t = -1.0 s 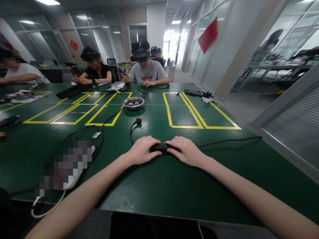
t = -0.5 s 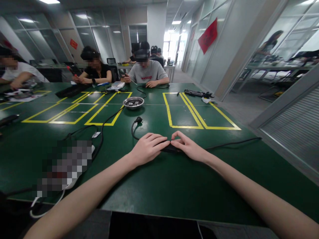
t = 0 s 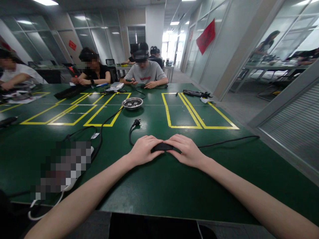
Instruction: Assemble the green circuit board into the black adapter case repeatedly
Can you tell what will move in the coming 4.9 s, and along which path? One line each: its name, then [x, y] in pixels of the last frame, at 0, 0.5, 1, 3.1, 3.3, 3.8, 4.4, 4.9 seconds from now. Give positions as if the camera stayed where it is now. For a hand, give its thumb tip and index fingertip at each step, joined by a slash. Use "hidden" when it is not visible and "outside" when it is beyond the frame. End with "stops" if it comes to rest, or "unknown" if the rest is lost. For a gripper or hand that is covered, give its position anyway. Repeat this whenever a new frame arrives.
green circuit board with black power cord: hidden hidden hidden [219, 125] [216, 125] [209, 125] [200, 126] [165, 158]
black adapter case top half: [162, 145] [166, 148] [169, 152] [215, 123] [214, 123] [211, 124] [190, 127] [159, 153]
black adapter case bottom half: [162, 149] [166, 151] [169, 155] [218, 128] [217, 128] [216, 128] [194, 131] [166, 171]
left hand: [164, 153]/[164, 143] [163, 154]/[163, 146] [168, 159]/[168, 148] [162, 158]/[168, 149] [162, 158]/[168, 150] [162, 158]/[168, 151] [162, 157]/[168, 150] [165, 169]/[166, 151]
right hand: [167, 150]/[162, 145] [167, 155]/[165, 148] [170, 160]/[171, 154] [225, 122]/[229, 120] [216, 124]/[220, 125] unknown

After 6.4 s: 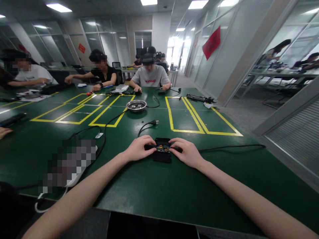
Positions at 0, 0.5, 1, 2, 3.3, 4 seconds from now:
left hand: [156, 150]/[156, 148] [152, 151]/[157, 150] [152, 150]/[156, 149] [153, 153]/[153, 155] [156, 143]/[155, 141] [154, 145]/[154, 145]
right hand: [170, 149]/[171, 152] [169, 150]/[169, 152] [170, 148]/[171, 149] [173, 155]/[172, 158] [171, 142]/[171, 142] [172, 146]/[172, 146]

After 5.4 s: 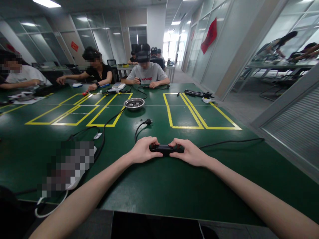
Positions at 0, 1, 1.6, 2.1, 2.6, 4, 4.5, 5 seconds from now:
black adapter case top half: [165, 148] [165, 147] [170, 146] [169, 149] [170, 154] [224, 119] [219, 121] [215, 123]
black adapter case bottom half: [165, 153] [165, 151] [170, 150] [169, 153] [170, 158] [223, 123] [222, 125] [221, 126]
left hand: [163, 157]/[156, 150] [163, 155]/[165, 143] [168, 154]/[168, 146] [167, 156]/[166, 147] [169, 160]/[167, 151] [165, 159]/[169, 153] stops
right hand: [169, 156]/[172, 152] [170, 148]/[163, 146] [170, 150]/[168, 146] [171, 156]/[168, 151] [172, 163]/[174, 155] [219, 123]/[224, 122] unknown

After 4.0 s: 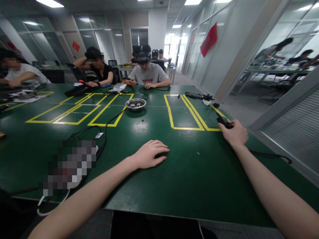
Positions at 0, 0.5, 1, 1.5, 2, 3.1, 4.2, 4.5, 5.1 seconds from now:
green circuit board with black power cord: hidden hidden [225, 125] [228, 123] [219, 126] [170, 152] [167, 148] [166, 147] [166, 145]
black adapter case top half: [224, 121] [219, 123] [215, 125] [215, 125] [210, 126] [166, 143] [166, 138] stops
black adapter case bottom half: [223, 125] [222, 126] [221, 128] [220, 130] [213, 130] [171, 163] [168, 161] [168, 161] [167, 155]
left hand: [166, 159]/[170, 154] [165, 159]/[170, 154] [165, 159]/[169, 154] [165, 159]/[169, 156] [165, 159]/[168, 156] [163, 161]/[167, 147] [163, 152]/[163, 145] [157, 148]/[160, 146] [157, 146]/[160, 146]

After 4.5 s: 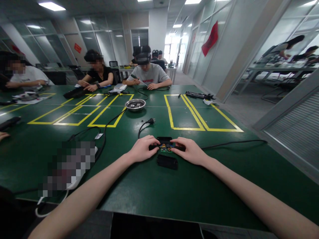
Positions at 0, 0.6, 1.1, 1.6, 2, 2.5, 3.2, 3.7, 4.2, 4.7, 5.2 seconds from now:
black adapter case bottom half: [167, 161] [167, 155] [168, 156] [166, 156] [166, 156] [166, 151] [166, 152] [166, 152] [166, 152] [166, 151] [167, 149]
left hand: [157, 149]/[160, 147] [157, 147]/[160, 147] [158, 149]/[159, 149] [157, 153]/[159, 154] [158, 151]/[159, 153] [156, 148]/[158, 151] [156, 140]/[157, 140] [157, 140]/[157, 140] [156, 144]/[157, 144] [157, 148]/[156, 148] [165, 149]/[161, 147]
right hand: [170, 151]/[168, 145] [167, 150]/[168, 144] [177, 149]/[177, 151] [176, 152]/[175, 153] [177, 152]/[177, 155] [176, 149]/[174, 152] [172, 141]/[172, 141] [172, 141]/[173, 142] [175, 143]/[175, 146] [173, 149]/[176, 150] [168, 150]/[169, 148]

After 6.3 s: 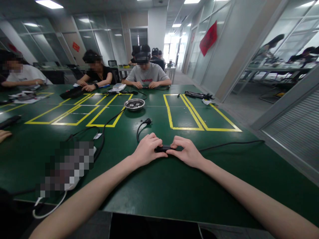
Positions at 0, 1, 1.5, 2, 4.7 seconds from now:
black adapter case top half: [165, 147] [170, 149] [210, 119] [215, 119] [210, 127]
black adapter case bottom half: [165, 151] [170, 153] [210, 117] [215, 123] [214, 131]
left hand: [168, 158]/[161, 150] [166, 155]/[167, 147] [163, 155]/[169, 147] [163, 157]/[169, 149] [163, 158]/[167, 154]
right hand: [166, 150]/[175, 153] [171, 157]/[166, 150] [208, 117]/[210, 115] [210, 123]/[214, 115] [213, 128]/[217, 126]

